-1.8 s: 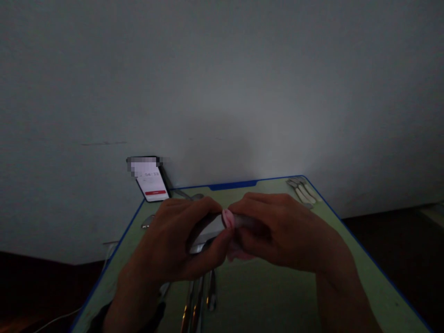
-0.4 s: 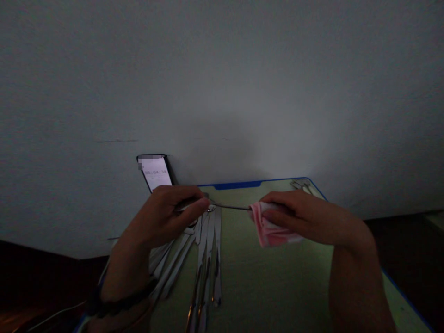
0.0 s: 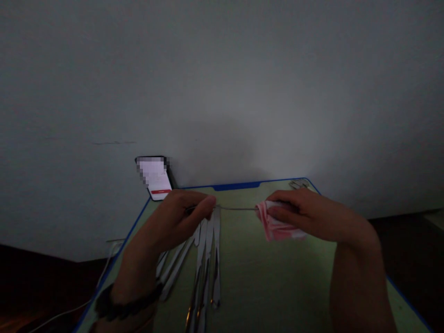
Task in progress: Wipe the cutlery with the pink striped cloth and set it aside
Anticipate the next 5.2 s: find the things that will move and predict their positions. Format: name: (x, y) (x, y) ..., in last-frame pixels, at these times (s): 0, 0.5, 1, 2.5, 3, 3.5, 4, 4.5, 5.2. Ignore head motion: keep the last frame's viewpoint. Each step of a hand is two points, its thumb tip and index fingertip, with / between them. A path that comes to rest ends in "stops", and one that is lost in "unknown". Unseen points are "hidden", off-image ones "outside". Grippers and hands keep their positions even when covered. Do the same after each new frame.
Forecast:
long steel spoon: (243, 209) (240, 213) (264, 196) (261, 232) (227, 199) (247, 209) (249, 216) (247, 203) (249, 215)
pink striped cloth: (277, 224) (265, 232) (289, 215) (247, 220) (271, 226) (299, 223) (296, 227) (299, 220) (286, 237)
left hand: (212, 201)/(208, 222) (231, 210)/(220, 228) (205, 195)/(209, 196) (234, 202)/(228, 224) (169, 170)/(182, 185) (202, 211)/(205, 216) (224, 223)/(217, 218) (220, 207)/(214, 201) (231, 204)/(225, 209)
right hand: (271, 213)/(271, 218) (257, 219)/(261, 226) (283, 204)/(280, 210) (240, 212)/(236, 203) (262, 218)/(255, 216) (284, 211)/(278, 212) (282, 217)/(277, 219) (285, 208)/(278, 208) (271, 226)/(267, 228)

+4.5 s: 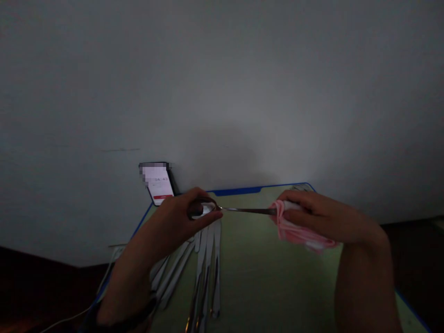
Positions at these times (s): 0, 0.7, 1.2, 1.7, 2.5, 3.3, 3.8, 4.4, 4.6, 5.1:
long steel spoon: (246, 210) (248, 222) (237, 211) (234, 197) (219, 193) (236, 198) (247, 200) (238, 201) (236, 201) (237, 196)
pink striped cloth: (298, 228) (285, 245) (280, 231) (271, 224) (261, 178) (255, 182) (268, 176) (265, 184) (267, 181) (260, 179)
left hand: (219, 214)/(213, 207) (230, 211)/(224, 215) (207, 198)/(204, 199) (212, 185)/(208, 181) (221, 191)/(221, 208) (237, 206)/(235, 217) (243, 208)/(243, 223) (229, 213)/(229, 224) (227, 211)/(227, 224) (233, 206)/(233, 216)
right hand: (284, 215)/(278, 215) (270, 234)/(266, 235) (270, 223)/(267, 225) (260, 210)/(258, 216) (274, 168)/(261, 165) (253, 183)/(249, 179) (272, 166)/(256, 170) (262, 184)/(255, 179) (260, 181)/(253, 177) (258, 170)/(250, 168)

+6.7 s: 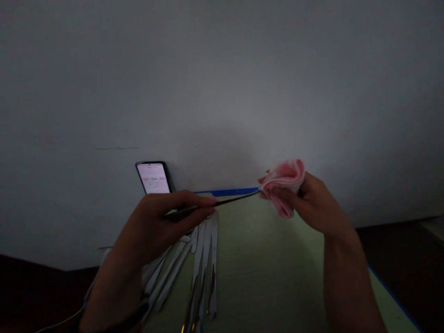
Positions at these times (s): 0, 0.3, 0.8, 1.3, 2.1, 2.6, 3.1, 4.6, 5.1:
long steel spoon: (232, 199) (230, 212) (246, 191) (259, 185) (251, 194) (257, 191) (256, 184) (254, 191) (249, 194)
pink striped cloth: (283, 185) (261, 205) (295, 168) (261, 181) (282, 174) (274, 178) (267, 180) (258, 189) (253, 193)
left hand: (208, 213)/(213, 206) (208, 218)/(213, 212) (225, 198)/(226, 194) (246, 198)/(247, 196) (237, 205)/(236, 207) (238, 218)/(246, 197) (224, 219)/(223, 223) (222, 241)/(232, 251) (221, 251)/(227, 258)
right hand: (275, 192)/(267, 185) (260, 218)/(256, 212) (303, 162)/(284, 156) (273, 174)/(244, 173) (288, 164)/(270, 162) (280, 167)/(266, 164) (271, 168)/(253, 168) (265, 175)/(239, 179) (261, 177)/(236, 183)

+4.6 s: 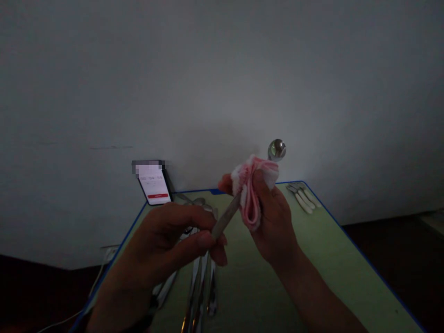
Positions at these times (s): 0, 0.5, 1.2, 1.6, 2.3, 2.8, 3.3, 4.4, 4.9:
long steel spoon: (248, 188) (242, 191) (241, 194) (239, 196) (237, 198) (239, 196) (243, 190) (246, 186) (237, 196)
pink striped cloth: (253, 186) (248, 190) (247, 192) (245, 192) (243, 194) (244, 192) (248, 189) (232, 199) (246, 223)
left hand: (216, 239)/(225, 247) (214, 247)/(220, 254) (212, 253)/(218, 263) (209, 255)/(215, 263) (206, 258)/(214, 261) (213, 255)/(217, 264) (214, 225)/(217, 240) (220, 206)/(218, 202) (229, 207)/(223, 180)
right hand: (259, 172)/(233, 176) (255, 174)/(230, 180) (254, 174)/(229, 181) (252, 175)/(226, 182) (251, 176)/(221, 186) (251, 176)/(224, 184) (253, 177)/(230, 179) (234, 190)/(220, 195) (243, 228)/(238, 227)

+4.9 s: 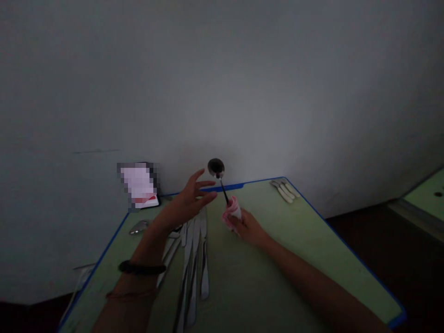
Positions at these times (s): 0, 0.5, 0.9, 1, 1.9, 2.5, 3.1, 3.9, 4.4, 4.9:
long steel spoon: (223, 190) (219, 204) (220, 200) (221, 198) (225, 192) (208, 192) (226, 198) (209, 198) (208, 194) (203, 200)
pink striped cloth: (232, 214) (236, 209) (236, 202) (236, 200) (234, 192) (233, 189) (230, 197) (218, 209) (220, 207) (231, 197)
left hand: (215, 197)/(210, 175) (196, 179)/(208, 194) (203, 183)/(206, 192) (205, 181)/(207, 190) (213, 179)/(218, 189) (185, 181)/(187, 191) (217, 188)/(223, 198) (196, 166)/(205, 175) (183, 168)/(200, 177) (163, 168)/(188, 177)
right hand: (230, 217)/(226, 218) (236, 221)/(233, 213) (239, 210)/(237, 203) (239, 209)/(238, 202) (235, 198)/(236, 192) (238, 196)/(235, 189) (234, 204)/(232, 197) (215, 220)/(217, 212) (218, 215)/(218, 210) (229, 201)/(226, 198)

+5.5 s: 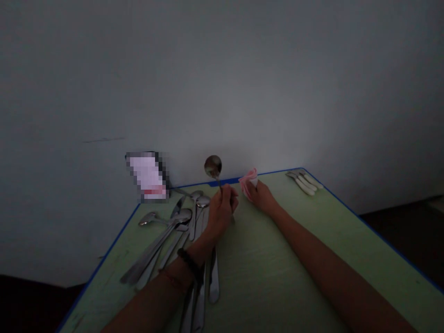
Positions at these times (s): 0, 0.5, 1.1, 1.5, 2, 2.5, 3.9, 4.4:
long steel spoon: (221, 190) (234, 188) (237, 193) (241, 198) (243, 200) (247, 205) (241, 205) (240, 207)
left hand: (229, 181)/(235, 192) (238, 190)/(244, 196) (238, 199)/(242, 203) (242, 204)/(247, 208) (244, 207)/(249, 211) (250, 212)/(250, 217) stops

